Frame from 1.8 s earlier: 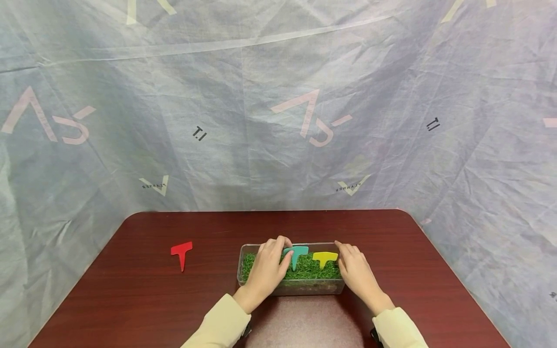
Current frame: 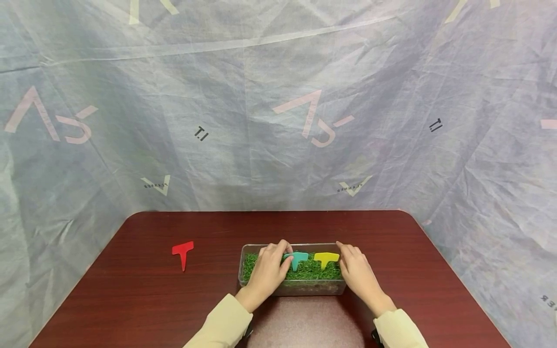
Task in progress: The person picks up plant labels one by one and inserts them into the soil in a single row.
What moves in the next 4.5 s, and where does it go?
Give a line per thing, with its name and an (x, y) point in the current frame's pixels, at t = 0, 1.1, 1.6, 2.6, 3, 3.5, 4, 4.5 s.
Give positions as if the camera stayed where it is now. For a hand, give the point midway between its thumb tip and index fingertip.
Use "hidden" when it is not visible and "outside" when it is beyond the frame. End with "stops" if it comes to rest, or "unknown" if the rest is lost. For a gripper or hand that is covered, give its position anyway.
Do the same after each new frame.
left hand: (294, 257) (295, 256) (295, 255) (269, 244) (245, 239) (214, 240) (194, 242) (183, 248)

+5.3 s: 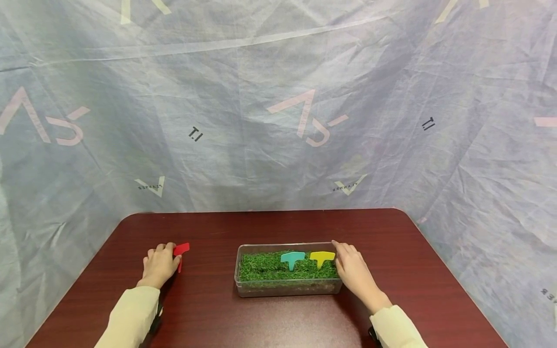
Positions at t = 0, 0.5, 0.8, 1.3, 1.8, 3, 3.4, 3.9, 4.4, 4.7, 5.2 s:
red T-shaped plant label: (180, 251) (181, 251) (180, 252) (180, 254) (181, 253) (201, 239) (215, 231) (228, 224) (242, 225) (252, 230) (260, 241)
left hand: (177, 252) (178, 252) (176, 252) (176, 254) (176, 247) (196, 233) (210, 228) (224, 223) (238, 223) (248, 228) (257, 239)

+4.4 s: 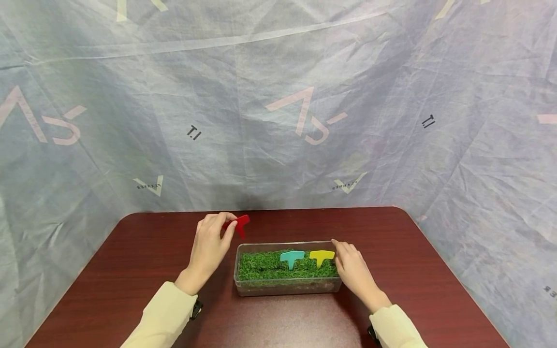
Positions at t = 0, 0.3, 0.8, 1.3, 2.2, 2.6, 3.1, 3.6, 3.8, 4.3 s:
red T-shaped plant label: (240, 223) (250, 229) (259, 241) (262, 250) (262, 256) stops
left hand: (237, 222) (247, 227) (256, 238) (260, 248) (259, 255) (260, 257) stops

